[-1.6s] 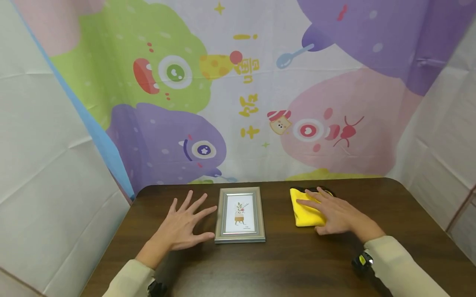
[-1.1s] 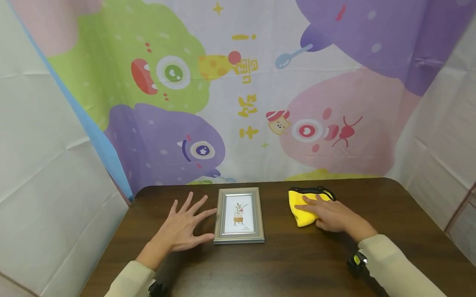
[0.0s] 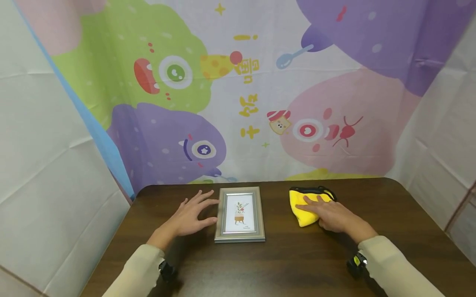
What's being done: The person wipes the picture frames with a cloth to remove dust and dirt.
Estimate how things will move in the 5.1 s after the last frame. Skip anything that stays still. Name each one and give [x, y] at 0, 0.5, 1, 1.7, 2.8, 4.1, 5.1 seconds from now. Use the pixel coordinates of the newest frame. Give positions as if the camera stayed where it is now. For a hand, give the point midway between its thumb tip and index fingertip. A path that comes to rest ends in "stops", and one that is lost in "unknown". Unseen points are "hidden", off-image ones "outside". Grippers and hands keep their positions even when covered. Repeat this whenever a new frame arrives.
yellow cloth with black trim: [309, 205] [309, 206] [309, 205] [309, 205] [306, 194] [271, 192] [260, 194]
right hand: [304, 211] [304, 212] [304, 211] [302, 210] [302, 192] [269, 189] [256, 195]

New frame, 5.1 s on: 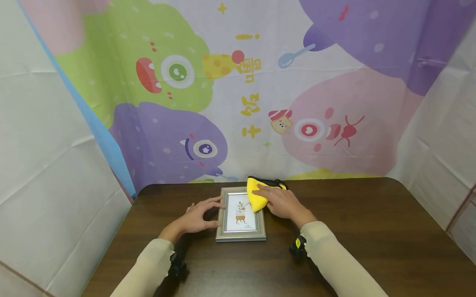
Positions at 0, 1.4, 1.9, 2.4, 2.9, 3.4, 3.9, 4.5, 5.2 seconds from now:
yellow cloth with black trim: [261, 194] [263, 207] [265, 216] [266, 223] [264, 216] [262, 206] [260, 197] [260, 199] [263, 212]
right hand: [257, 194] [257, 210] [258, 221] [259, 229] [258, 219] [256, 208] [255, 200] [255, 203] [259, 215]

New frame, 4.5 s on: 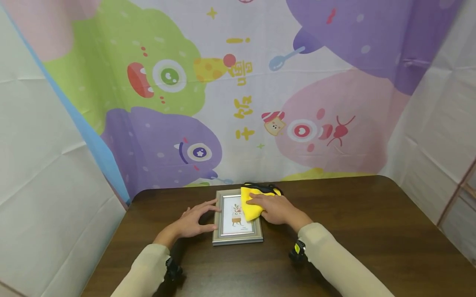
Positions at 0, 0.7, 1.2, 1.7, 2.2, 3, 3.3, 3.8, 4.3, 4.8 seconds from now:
yellow cloth with black trim: [256, 200] [259, 213] [261, 224] [262, 227] [259, 216] [256, 199] [255, 197] [259, 197] [263, 208] [265, 216]
right hand: [251, 204] [254, 217] [256, 231] [256, 233] [256, 220] [251, 202] [252, 199] [256, 192] [259, 198] [260, 207]

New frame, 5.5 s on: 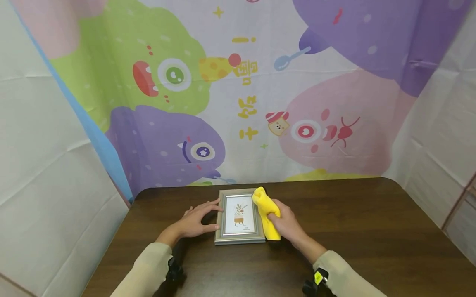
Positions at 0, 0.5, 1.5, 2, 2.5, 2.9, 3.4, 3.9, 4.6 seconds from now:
yellow cloth with black trim: [268, 214] [266, 203] [265, 194] [266, 200] [268, 213] [269, 219] [268, 215] [266, 206] [265, 193]
right hand: [263, 206] [262, 196] [261, 189] [263, 195] [264, 206] [265, 211] [264, 208] [263, 198] [260, 188]

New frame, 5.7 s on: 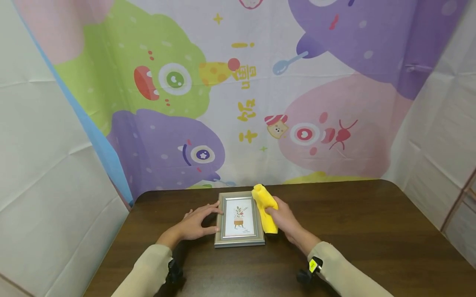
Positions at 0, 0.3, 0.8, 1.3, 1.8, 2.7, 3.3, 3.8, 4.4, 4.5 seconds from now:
yellow cloth with black trim: [266, 209] [266, 217] [268, 222] [275, 216] [279, 213] [271, 224] [266, 234] [265, 240] [260, 240] [256, 241]
right hand: [262, 202] [263, 209] [265, 213] [270, 207] [275, 205] [268, 222] [261, 237] [256, 250] [248, 250] [245, 251]

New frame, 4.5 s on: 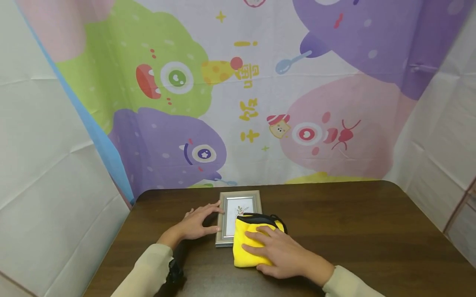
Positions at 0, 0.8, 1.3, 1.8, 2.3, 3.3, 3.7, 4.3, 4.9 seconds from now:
yellow cloth with black trim: [257, 241] [237, 241] [237, 241] [246, 241] [256, 242] [248, 241] [238, 242] [237, 242] [252, 240]
right hand: [246, 251] [223, 251] [224, 252] [235, 251] [249, 250] [237, 249] [225, 251] [226, 251] [244, 249]

